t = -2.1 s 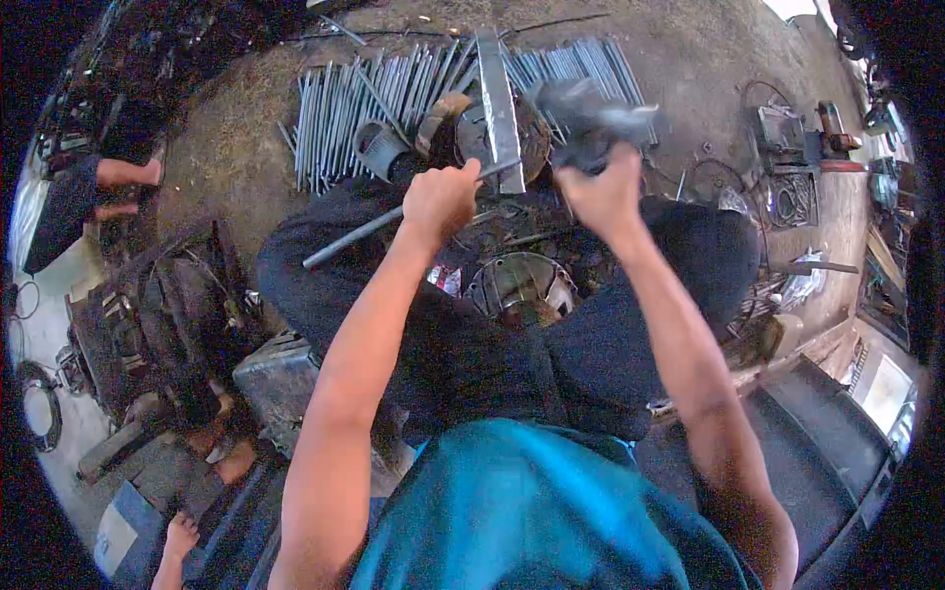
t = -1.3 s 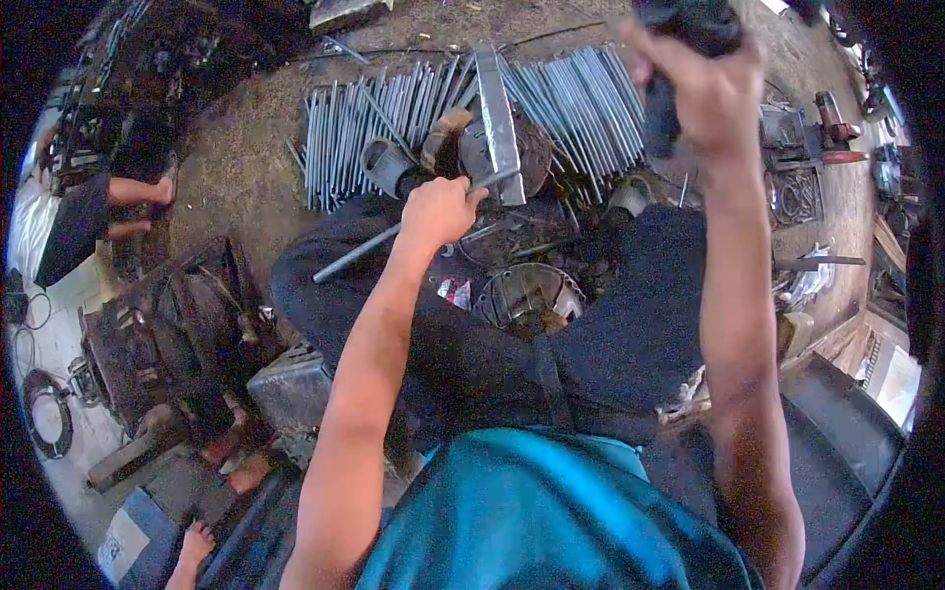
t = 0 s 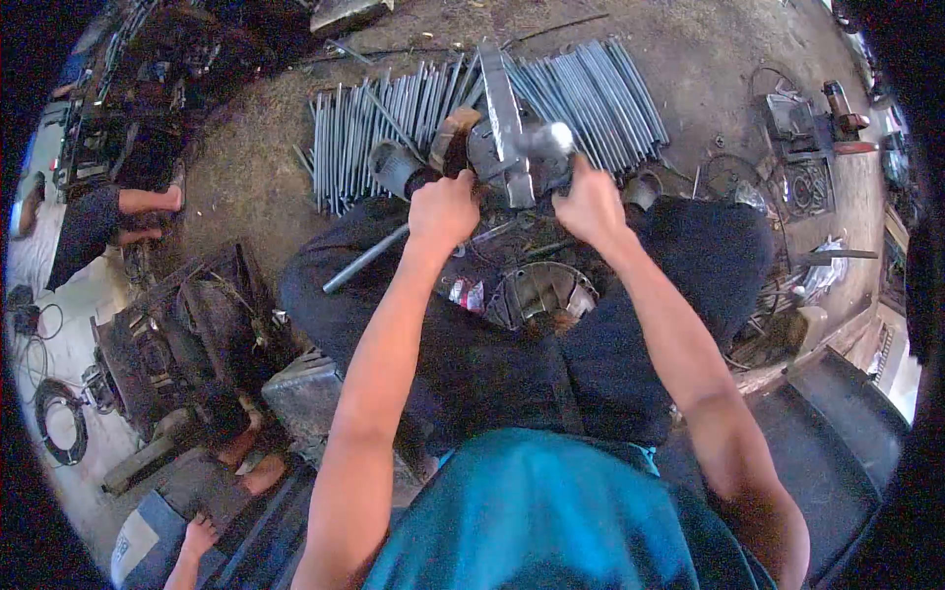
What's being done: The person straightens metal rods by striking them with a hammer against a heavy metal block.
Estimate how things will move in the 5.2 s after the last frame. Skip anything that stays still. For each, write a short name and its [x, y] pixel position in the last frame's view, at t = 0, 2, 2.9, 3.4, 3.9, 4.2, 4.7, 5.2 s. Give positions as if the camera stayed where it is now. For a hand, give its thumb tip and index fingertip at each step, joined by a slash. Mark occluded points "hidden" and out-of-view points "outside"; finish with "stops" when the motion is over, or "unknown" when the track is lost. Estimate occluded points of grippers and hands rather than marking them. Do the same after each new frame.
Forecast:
ball-peen hammer with black wrapped handle: [561, 167] [562, 178] [630, 111] [576, 155] [599, 134] [580, 206] [728, 7] [575, 199]
right hand: [564, 185]/[578, 161] [561, 210]/[575, 187] [557, 163]/[558, 140] [575, 203]/[580, 195] [565, 179]/[574, 168] [564, 234]/[566, 233] [614, 44]/[632, 22] [565, 239]/[571, 235]

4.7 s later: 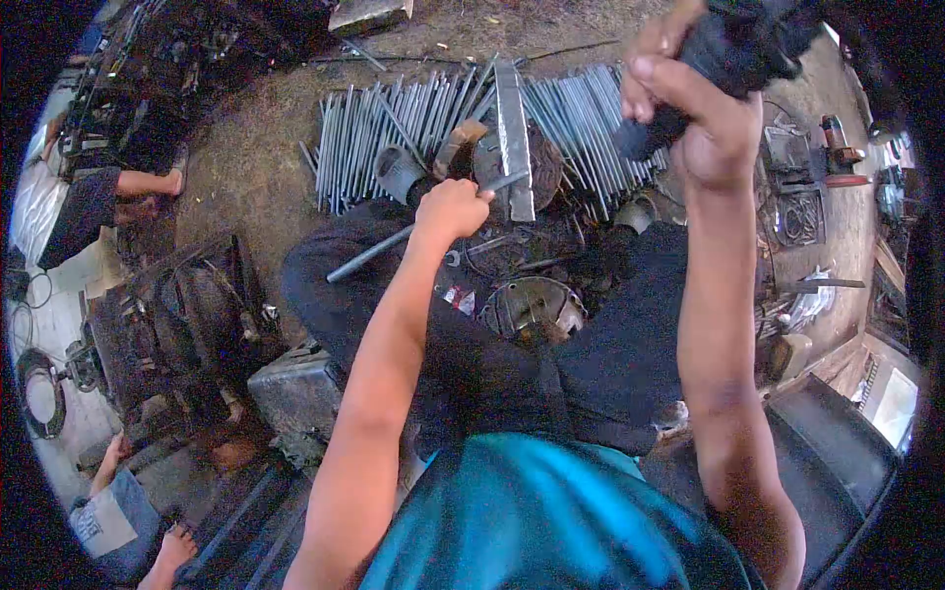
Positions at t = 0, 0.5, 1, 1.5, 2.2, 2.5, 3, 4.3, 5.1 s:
ball-peen hammer with black wrapped handle: [731, 52] [575, 215] [783, 128] [578, 207] [575, 213] [584, 200] [706, 90] [581, 197] [575, 215]
left hand: [488, 191]/[472, 200] [492, 194]/[472, 200] [491, 201]/[470, 202] [491, 199]/[470, 199] [486, 206]/[464, 207] [492, 200]/[470, 199] [488, 200]/[468, 202] [487, 205]/[472, 201] [482, 212]/[473, 203]
right hand: [631, 77]/[648, 59] [562, 253]/[568, 249] [700, 115]/[713, 105] [568, 238]/[573, 234] [573, 242]/[577, 238] [574, 235]/[579, 234] [602, 133]/[613, 116] [577, 236]/[580, 233] [565, 250]/[569, 241]

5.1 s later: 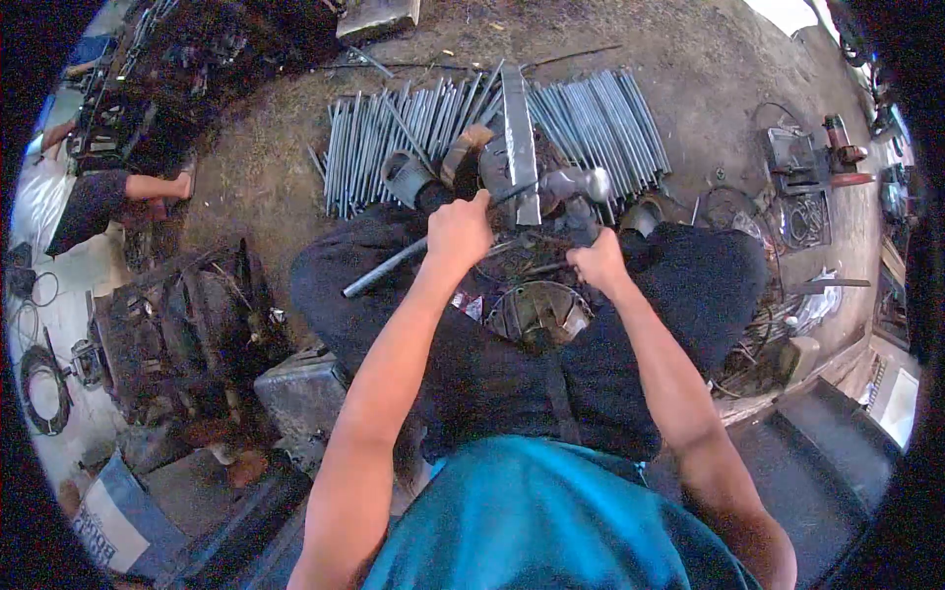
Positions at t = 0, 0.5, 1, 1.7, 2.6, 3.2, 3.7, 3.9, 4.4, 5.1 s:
ball-peen hammer with black wrapped handle: [580, 217] [695, 46] [582, 208] [588, 188] [600, 168] [624, 102] [585, 223] [593, 219] [702, 140] [669, 120]
right hand: [571, 251]/[575, 242] [637, 93]/[643, 86] [582, 245]/[588, 237] [574, 218]/[582, 203] [575, 202]/[583, 184] [600, 151]/[608, 145] [571, 255]/[575, 254] [579, 246]/[585, 249] [592, 163]/[618, 149] [613, 178]/[625, 158]

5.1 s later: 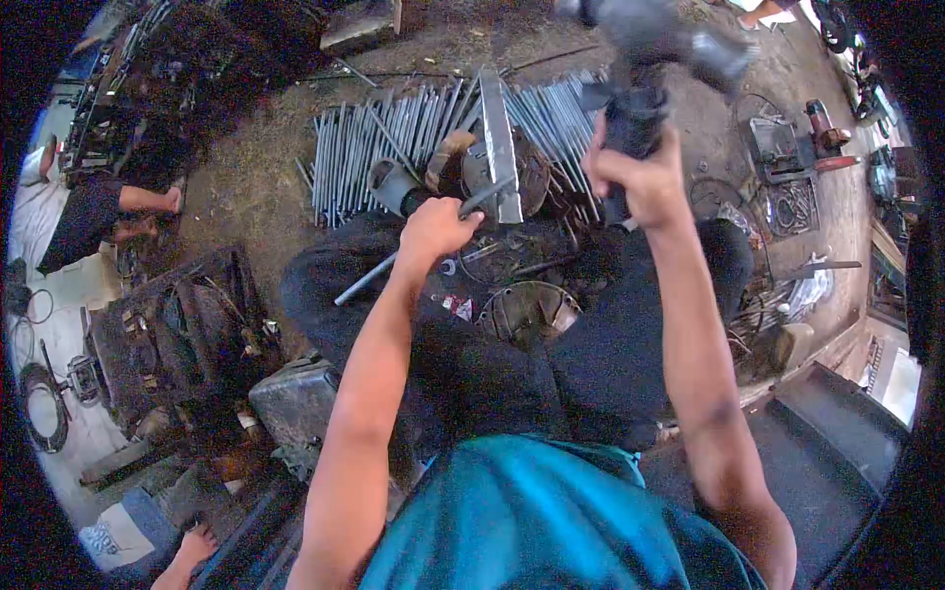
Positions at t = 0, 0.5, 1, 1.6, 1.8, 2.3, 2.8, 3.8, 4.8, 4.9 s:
grey metal rod: [424, 240] [426, 236] [503, 252] [563, 338] [560, 326] [510, 250] stops
ball-peen hammer with black wrapped handle: [635, 106] [550, 204] [535, 208] [524, 214] [527, 216] [564, 173] [547, 171] [580, 133] [530, 177] [534, 178]
left hand: [479, 218]/[458, 220] [474, 223]/[454, 220] [545, 241]/[523, 271] [536, 339]/[532, 386] [557, 318]/[559, 346] [520, 199]/[525, 216] [510, 213]/[498, 225] [514, 214]/[504, 234] [511, 224]/[501, 233] [511, 222]/[502, 230]
right hand: [583, 166]/[595, 146] [543, 246]/[549, 245] [545, 247]/[550, 241] [542, 245]/[548, 235] [541, 244]/[548, 232] [557, 193]/[550, 203] [560, 161]/[540, 201] [601, 134]/[556, 169] [535, 168]/[529, 206] [542, 167]/[532, 206]

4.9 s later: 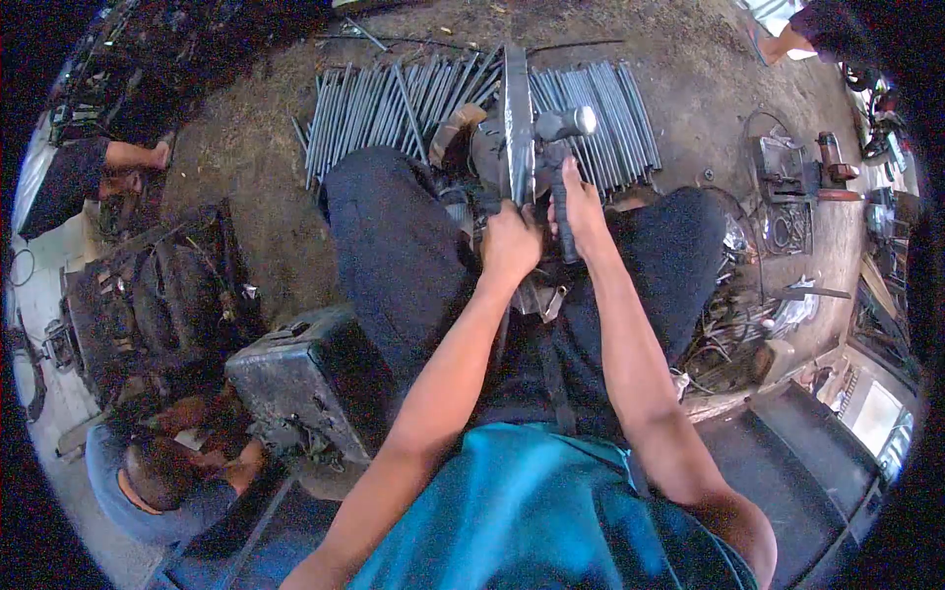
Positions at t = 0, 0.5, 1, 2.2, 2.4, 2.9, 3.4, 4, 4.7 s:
ball-peen hammer with black wrapped handle: [558, 165] [557, 167] [636, 138] [569, 171] [614, 134] [588, 158] [556, 173] [562, 160] [582, 133]
right hand: [569, 155]/[551, 194] [568, 162]/[555, 200] [655, 150]/[592, 166] [582, 164]/[558, 201] [632, 148]/[577, 174] [608, 155]/[574, 189] [568, 169]/[548, 209] [569, 165]/[550, 194] [583, 153]/[559, 183]

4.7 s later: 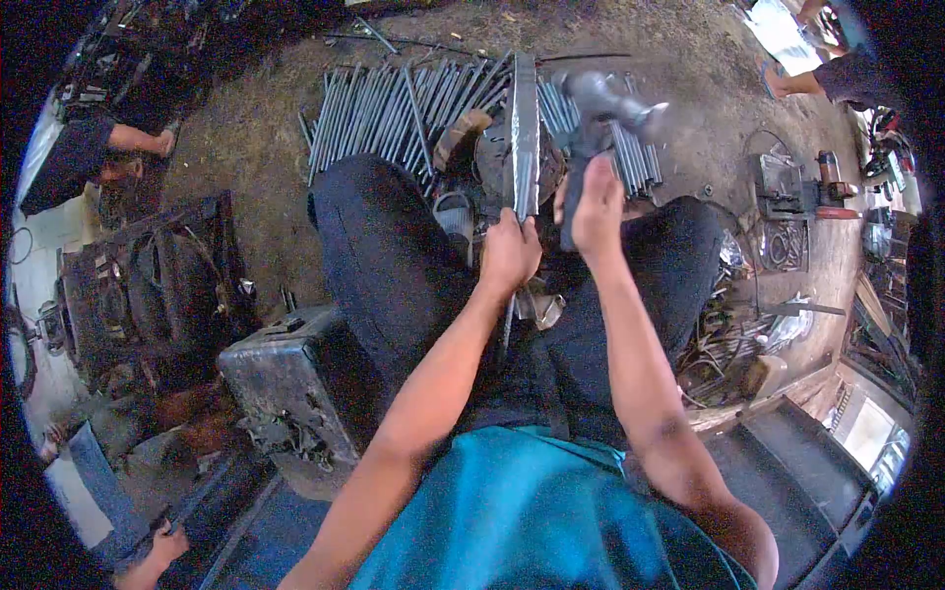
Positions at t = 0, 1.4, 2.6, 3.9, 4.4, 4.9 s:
ball-peen hammer with black wrapped handle: [589, 140] [616, 90] [616, 130] [592, 133] [563, 180] [628, 84]
right hand: [589, 160]/[564, 188] [627, 93]/[595, 132] [576, 169]/[585, 157] [574, 178]/[579, 182] [557, 214]/[564, 195] [595, 144]/[605, 141]

